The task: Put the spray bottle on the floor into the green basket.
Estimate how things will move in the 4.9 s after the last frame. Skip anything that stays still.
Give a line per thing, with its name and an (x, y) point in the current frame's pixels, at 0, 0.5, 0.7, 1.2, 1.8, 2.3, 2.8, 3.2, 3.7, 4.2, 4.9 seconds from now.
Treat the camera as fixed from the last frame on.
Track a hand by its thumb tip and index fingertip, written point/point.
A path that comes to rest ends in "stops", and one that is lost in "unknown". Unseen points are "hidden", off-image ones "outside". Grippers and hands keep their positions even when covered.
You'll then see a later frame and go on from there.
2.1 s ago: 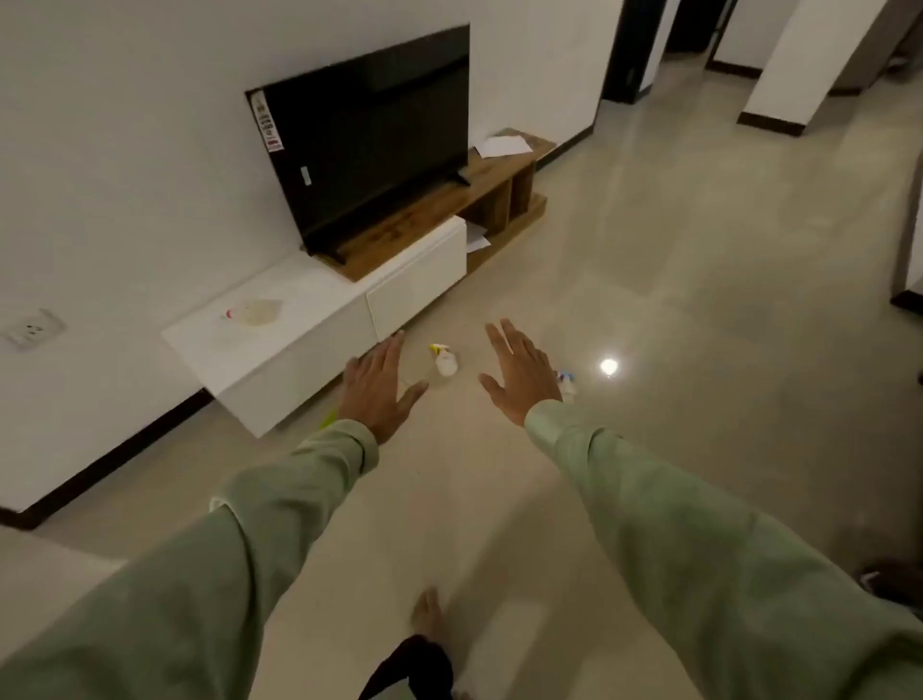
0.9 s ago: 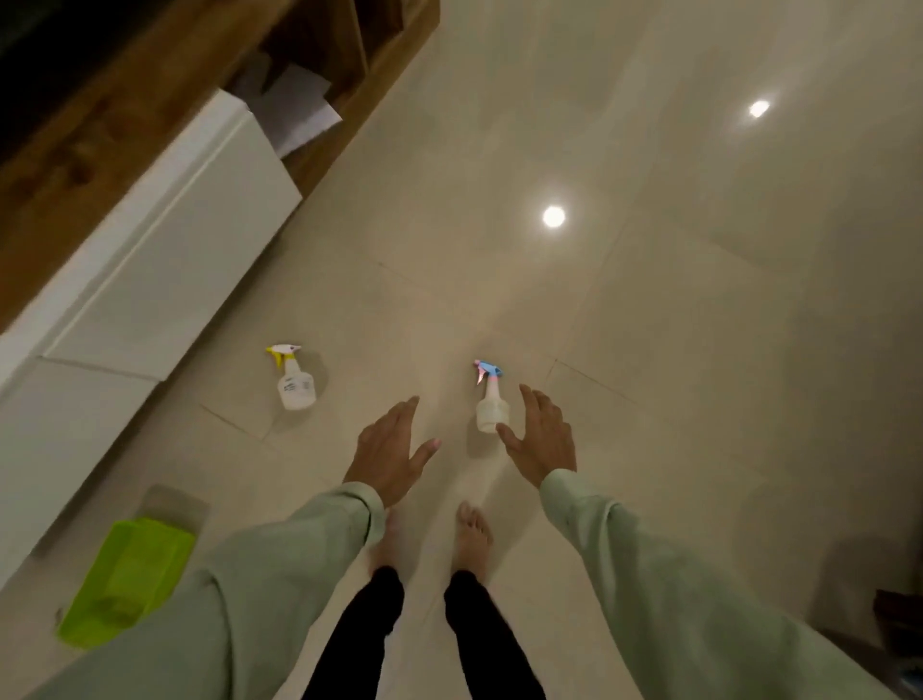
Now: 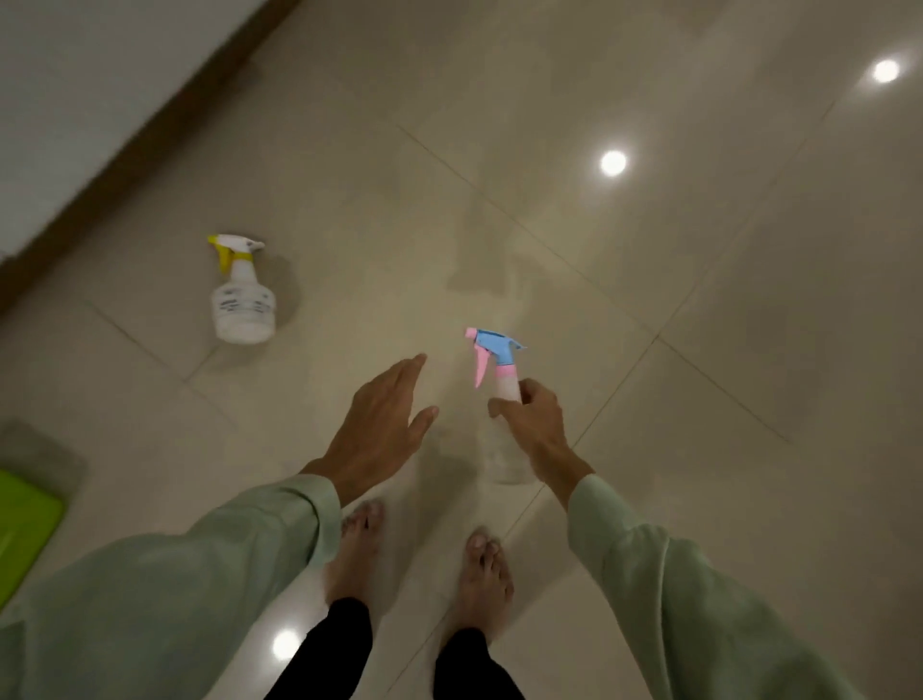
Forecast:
spray bottle with blue and pink trigger: (505, 419) (180, 473) outside outside outside stops
spray bottle with yellow and white trigger: (241, 296) (241, 296) (241, 296) (241, 296) (241, 296) (241, 296) (241, 296) (241, 296) (204, 317) outside outside
left hand: (435, 404)/(419, 351) outside outside outside outside outside outside (90, 331)/(77, 302) (91, 344)/(91, 325) outside outside
right hand: (488, 409)/(499, 403) (152, 460)/(146, 431) outside outside outside outside outside (175, 276)/(227, 259) (177, 313)/(192, 305) outside outside

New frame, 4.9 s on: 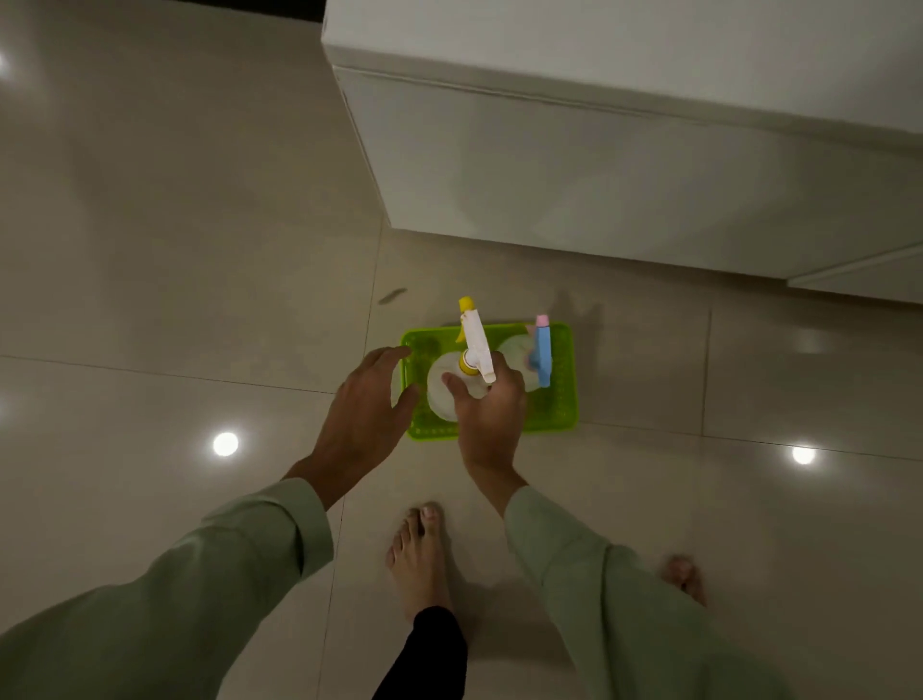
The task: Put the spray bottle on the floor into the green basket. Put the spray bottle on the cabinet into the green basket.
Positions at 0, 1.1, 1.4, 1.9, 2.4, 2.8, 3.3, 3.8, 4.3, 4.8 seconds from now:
spray bottle with yellow and white trigger: (461, 377) (446, 366) stops
spray bottle with red collar: outside outside outside outside outside (676, 183) (514, 422) (493, 390) (488, 396) (494, 402)
left hand: (414, 385)/(407, 347) (420, 359)/(414, 291) (538, 42)/outside outside outside (471, 87)/outside (423, 404)/(431, 343) (437, 391)/(444, 345) (427, 385)/(425, 334) (425, 389)/(422, 336)
right hand: (444, 375)/(470, 360) (511, 392)/(544, 333) outside outside outside (760, 31)/outside (495, 429)/(521, 411) (485, 392)/(503, 375) (479, 408)/(494, 394) (508, 441)/(530, 393)

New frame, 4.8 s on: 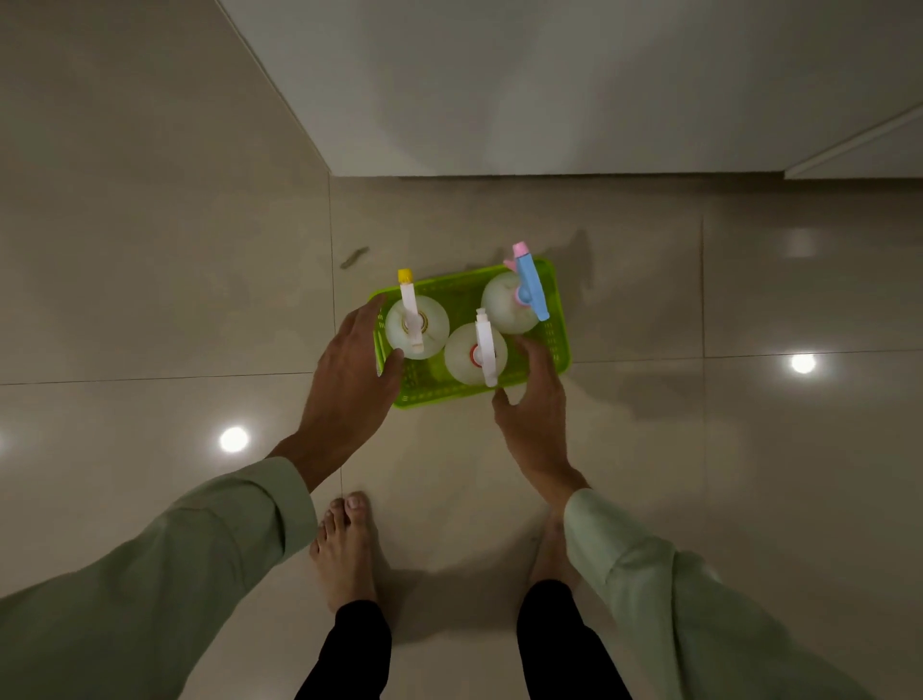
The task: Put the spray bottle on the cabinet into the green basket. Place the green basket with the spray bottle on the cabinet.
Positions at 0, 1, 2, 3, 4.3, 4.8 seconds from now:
spray bottle with blue and pink trigger: (516, 297) (516, 297) (516, 297) (516, 297) (516, 297) outside
green plastic basket: (469, 331) (480, 337) outside outside outside outside
left hand: (398, 351)/(384, 293) (392, 364)/(382, 310) outside outside unknown
right hand: (499, 394)/(516, 338) (583, 364)/(563, 333) outside outside outside outside

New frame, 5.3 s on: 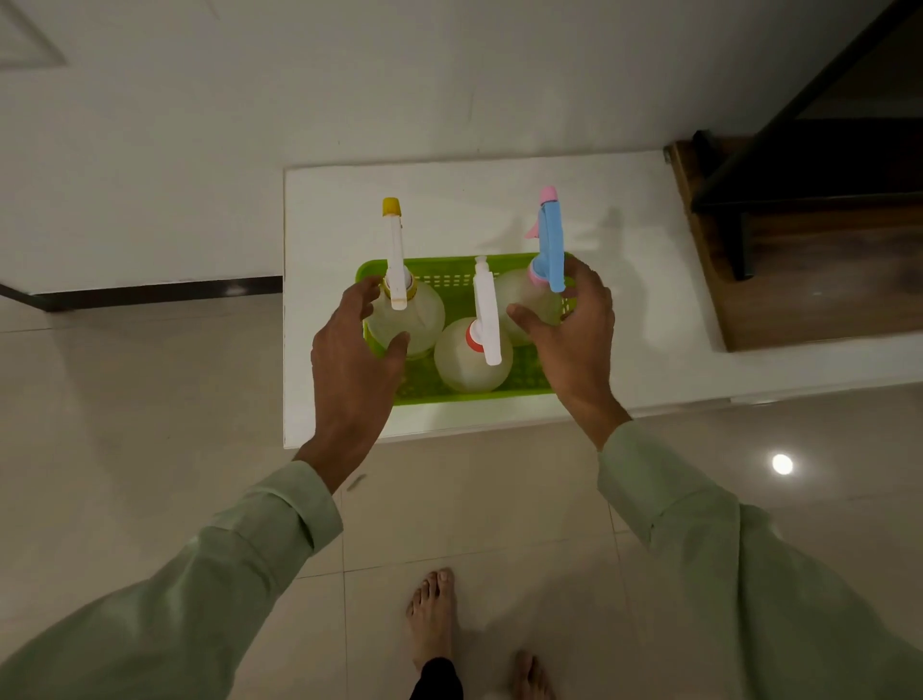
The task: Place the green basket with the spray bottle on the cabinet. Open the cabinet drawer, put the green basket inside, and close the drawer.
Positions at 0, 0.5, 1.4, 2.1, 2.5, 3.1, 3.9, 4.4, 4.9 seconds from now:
spray bottle with blue and pink trigger: (534, 290) (612, 535) stops
green plastic basket: (469, 329) (469, 329) (469, 329) (469, 329) (469, 329) (469, 329) (500, 398) (559, 557) (542, 535)
white cabinet drawer: hidden (482, 436) (503, 435) (522, 488) (528, 519) (523, 546) stops
left hand: (412, 334)/(376, 276) (431, 463)/(431, 447) (428, 468)/(436, 462) (483, 554)/(476, 515) (488, 621)/(485, 583) (389, 397)/(335, 369) (373, 446)/(376, 392) (421, 585)/(415, 517) (438, 541)/(434, 508)
right hand: (509, 306)/(554, 261) (543, 444)/(542, 440) (529, 448)/(512, 451) (557, 535)/(541, 504) (569, 597)/(551, 570) (599, 363)/(624, 334) (618, 416)/(591, 386) (664, 555)/(637, 506) (627, 532)/(603, 491)

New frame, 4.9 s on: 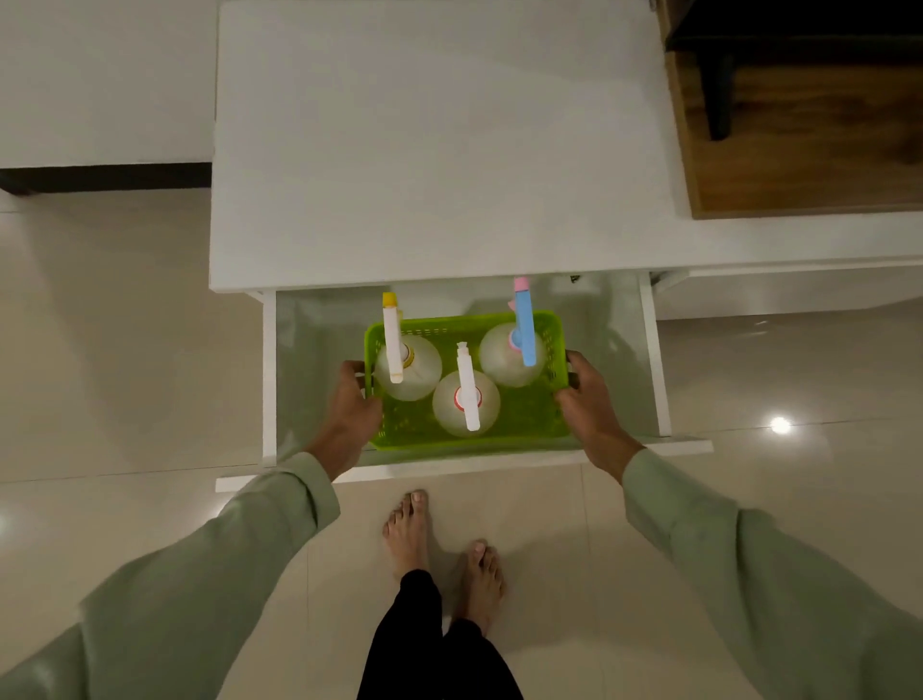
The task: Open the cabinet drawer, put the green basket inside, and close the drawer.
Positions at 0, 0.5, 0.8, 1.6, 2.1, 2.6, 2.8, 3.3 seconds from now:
green plastic basket: (466, 381) (463, 375) (464, 374) (474, 361) (474, 361) (474, 361) hidden hidden
white cabinet drawer: (464, 411) (464, 411) (464, 411) (463, 415) (460, 385) (454, 317) (453, 304) (453, 296)
left hand: (375, 402)/(373, 370) (390, 390)/(382, 368) (397, 390)/(386, 370) (441, 500)/(431, 463) (415, 442)/(420, 416) (415, 332)/(418, 273) (411, 311)/(416, 270) (392, 296)/(416, 271)
right hand: (566, 400)/(546, 362) (542, 382)/(537, 367) (532, 382)/(531, 371) (506, 485)/(504, 448) (530, 430)/(512, 408) (519, 320)/(505, 257) (524, 303)/(501, 257) (528, 294)/(501, 261)

